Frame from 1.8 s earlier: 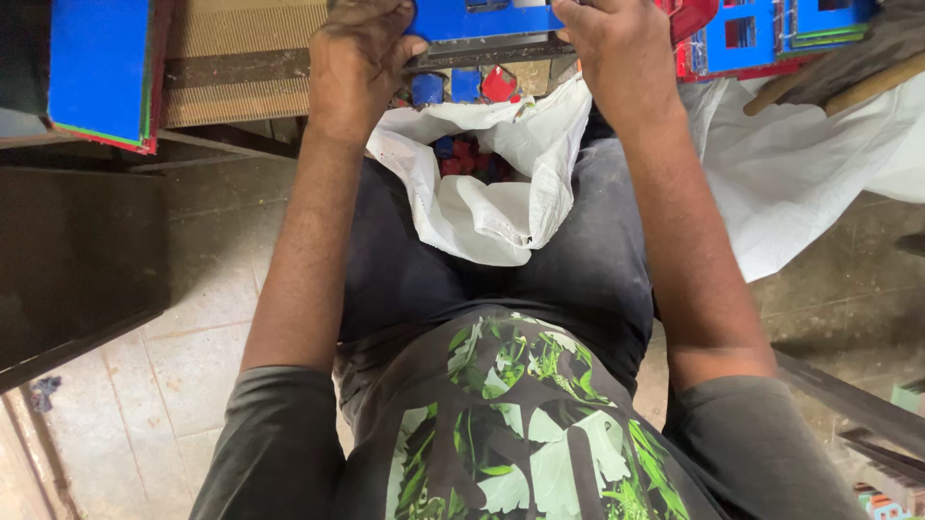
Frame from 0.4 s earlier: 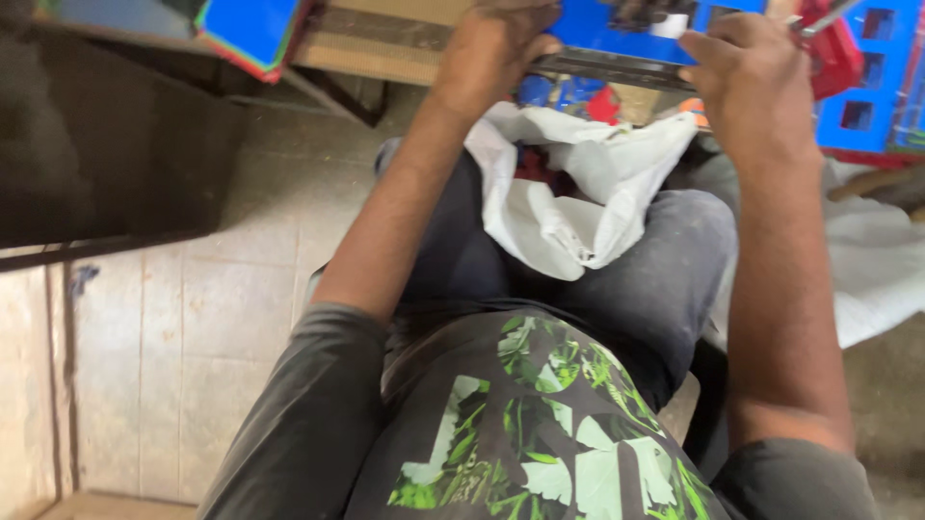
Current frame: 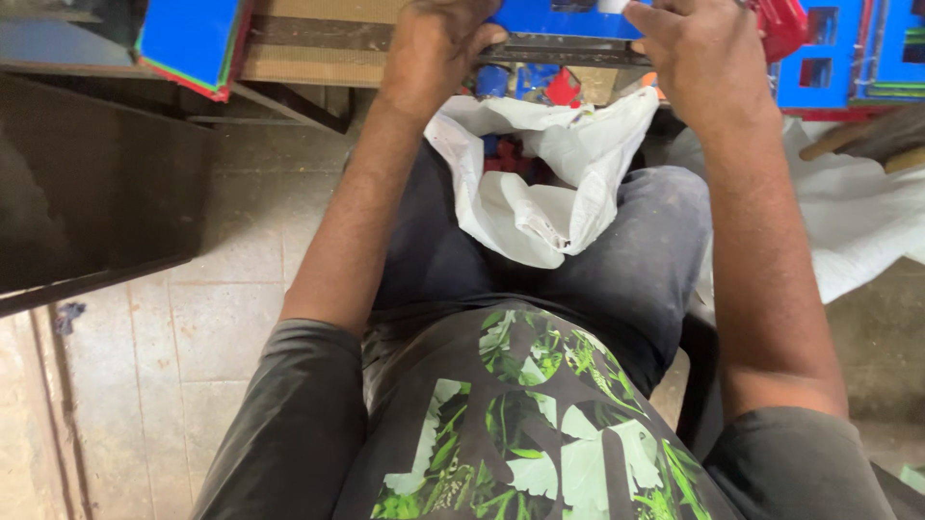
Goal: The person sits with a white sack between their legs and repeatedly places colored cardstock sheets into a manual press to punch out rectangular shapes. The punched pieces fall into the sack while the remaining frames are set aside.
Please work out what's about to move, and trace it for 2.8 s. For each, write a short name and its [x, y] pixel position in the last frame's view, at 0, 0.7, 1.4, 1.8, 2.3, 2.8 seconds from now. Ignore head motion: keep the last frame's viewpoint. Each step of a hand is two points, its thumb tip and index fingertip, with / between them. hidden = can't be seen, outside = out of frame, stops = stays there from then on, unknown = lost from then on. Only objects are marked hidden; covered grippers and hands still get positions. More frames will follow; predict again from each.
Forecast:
blue sheet with window cutouts: [578, 12] [573, 122] [786, 42] [828, 52] stops
blue sheet with window cutouts: [192, 26] [192, 26] outside [346, 87] [582, 80] [569, 68]
left hand: [506, 36]/outside [343, 6]/outside [186, 71]/[146, 47] [318, 182]/[271, 118] [500, 131]/[496, 75] [481, 120]/[475, 58]
right hand: [646, 42]/[638, 17] [660, 167]/[650, 145] [759, 59]/[780, 48] [810, 61]/[815, 74] [620, 129]/[619, 93] [622, 119]/[628, 84]

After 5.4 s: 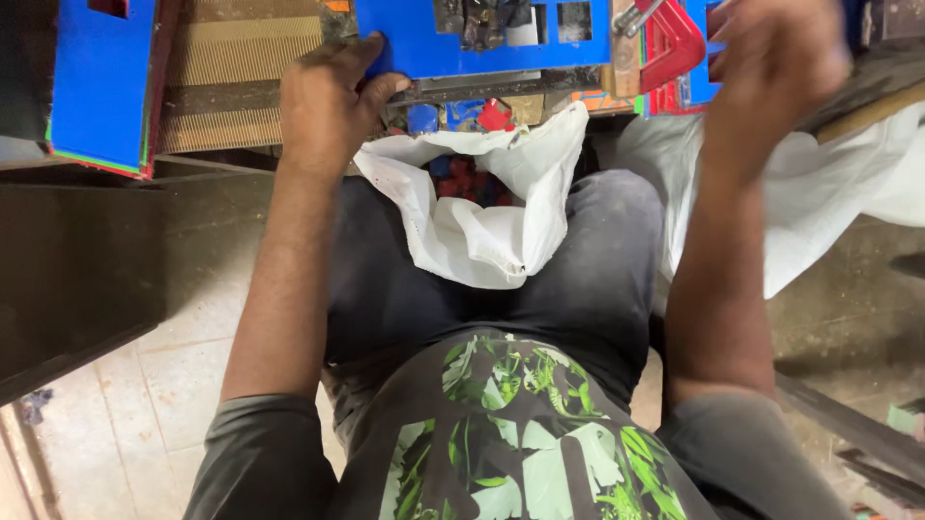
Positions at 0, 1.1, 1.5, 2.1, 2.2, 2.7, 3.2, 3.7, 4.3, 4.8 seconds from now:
blue sheet with window cutouts: [480, 29] [452, 42] [455, 155] [741, 114] [735, 85] [705, 51] [704, 65] stops
blue sheet with window cutouts: [104, 69] [104, 69] [104, 69] [96, 52] [93, 51] [99, 119] [462, 132] [477, 92] [479, 78] [467, 50]
left hand: [404, 82]/[373, 30] [395, 73]/[363, 31] [373, 183]/[349, 151] [131, 157]/[71, 135] [134, 157]/[65, 138] [123, 255]/[49, 233] [372, 203]/[325, 150] [396, 152]/[368, 76] [402, 134]/[368, 55] [386, 81]/[366, 61]

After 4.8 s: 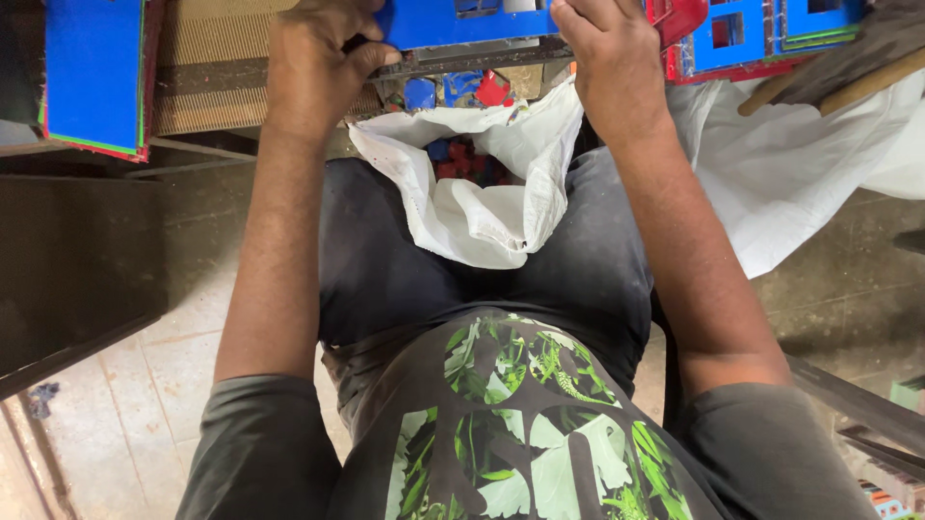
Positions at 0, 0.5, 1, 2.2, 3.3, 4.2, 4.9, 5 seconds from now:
blue sheet with window cutouts: [474, 17] [464, 15] [464, 15] [467, 18] [726, 155] [731, 33] stops
blue sheet with window cutouts: [94, 58] [94, 58] [94, 58] [94, 58] [73, 34] [411, 122] [506, 74] [505, 66]
left hand: [391, 51]/[369, 30] [393, 43]/[368, 26] [392, 41]/[368, 27] [384, 36]/[344, 14] [149, 93]/[34, 41] [313, 226]/[257, 168] [408, 130]/[379, 80] [406, 126]/[375, 70]
right hand: [582, 36]/[560, 10] [581, 28]/[555, 3] [583, 30]/[556, 5] [566, 39]/[561, 4] [719, 256]/[745, 221] [639, 116]/[663, 80] [558, 108]/[558, 74] [560, 102]/[559, 69]

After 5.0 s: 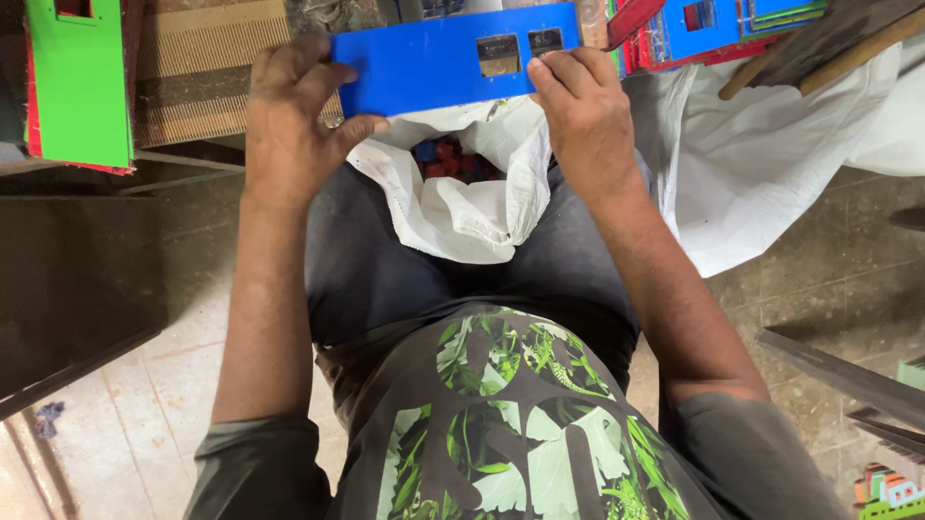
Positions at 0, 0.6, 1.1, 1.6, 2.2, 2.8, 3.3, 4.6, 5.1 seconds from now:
blue sheet with window cutouts: [457, 61] [458, 48] [437, 16] [436, 1] [430, 12] [435, 17] [431, 20] [721, 109] [677, 10]
green sheet with window cutouts: [81, 66] [81, 66] [81, 66] [81, 66] [81, 66] [81, 66] [81, 66] [93, 50] [55, 35]
left hand: [384, 127]/[349, 73] [371, 115]/[352, 63] [354, 60]/[344, 15] [354, 57]/[338, 7] [353, 59]/[334, 8] [358, 55]/[335, 2] [347, 31]/[330, 1] [152, 112]/[73, 75] [118, 142]/[19, 107]
right hand: [535, 96]/[532, 64] [555, 82]/[536, 57] [562, 29]/[535, 4] [554, 29]/outside [554, 31]/[528, 2] [538, 29]/[536, 8] unknown

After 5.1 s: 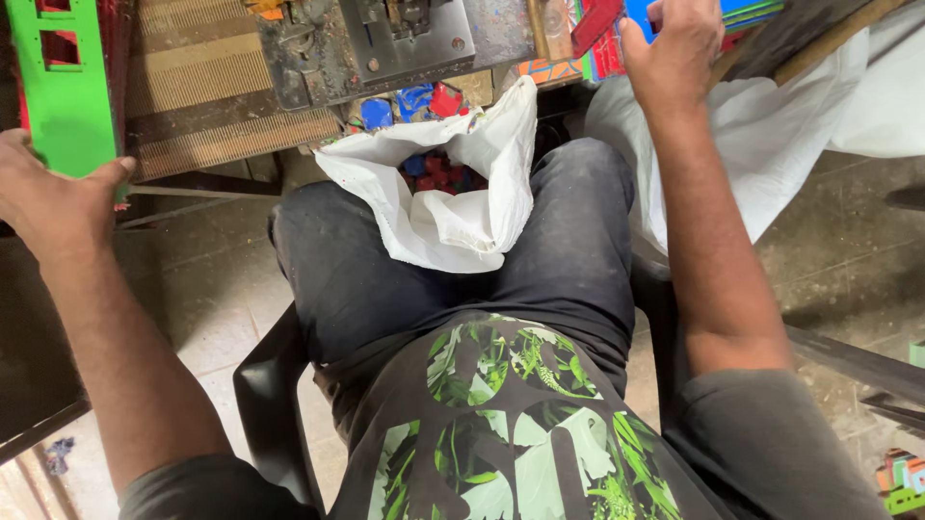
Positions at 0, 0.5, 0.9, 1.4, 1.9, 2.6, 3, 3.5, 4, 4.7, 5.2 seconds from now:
green sheet with window cutouts: [65, 79] [172, 149] [407, 106] [434, 68] [435, 51] [441, 25] [440, 27] [419, 28] [405, 24] [406, 22] [528, 163]
green sheet with window cutouts: hidden [86, 110] [86, 110] [86, 110] [86, 110] [86, 110] [86, 110] [86, 110] [86, 110] [86, 110] [126, 104]
left hand: [126, 175]/[34, 148] [177, 265]/[95, 233] [344, 172]/[314, 123] [373, 137]/[340, 81] [371, 115]/[338, 68] [367, 78]/[336, 31] [359, 73]/[325, 30] [351, 70]/[321, 37] [357, 77]/[322, 35] [354, 84]/[316, 38] [178, 150]/[120, 118]
right hand: [632, 33]/[656, 21] [616, 58]/[637, 28] [481, 143]/[460, 108] [521, 99]/[497, 74] [530, 77]/[508, 55] [493, 151]/[484, 131] [468, 222]/[448, 199] [491, 127]/[489, 97] [511, 64]/[490, 26] [510, 60]/[487, 29] [609, 207]/[600, 176]

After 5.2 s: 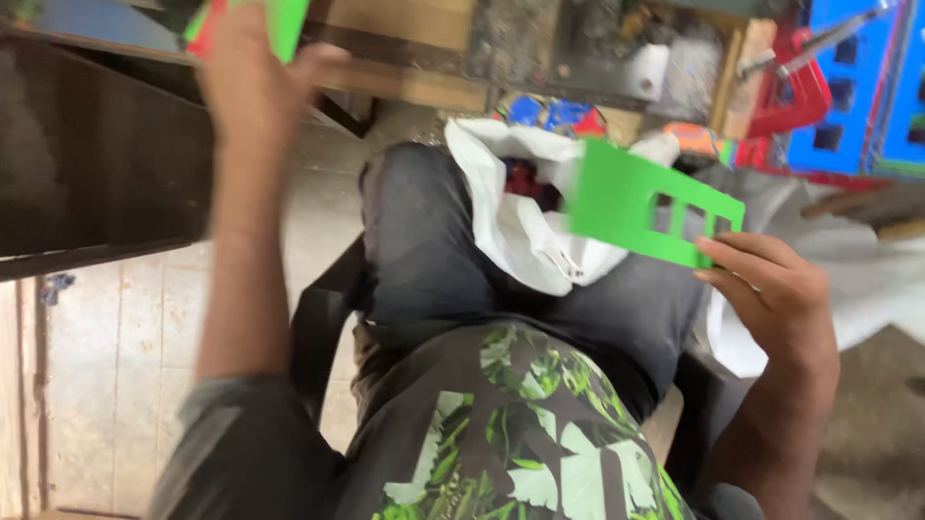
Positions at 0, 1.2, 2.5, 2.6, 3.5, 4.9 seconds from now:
green sheet with window cutouts: [653, 207] [846, 117] stops
green sheet with window cutouts: [282, 17] [540, 146] [577, 99] [578, 93] [585, 61] [579, 49]
left hand: [329, 76]/[298, 29] [476, 192]/[474, 132] [502, 125]/[499, 91] [502, 120]/[500, 87] [500, 73]/[501, 48] [495, 62]/[496, 34]
right hand: [706, 274]/[711, 242] [638, 214]/[663, 178] [637, 151]/[649, 117] [640, 145]/[652, 111] [560, 247]/[552, 229] [659, 120]/[675, 78]

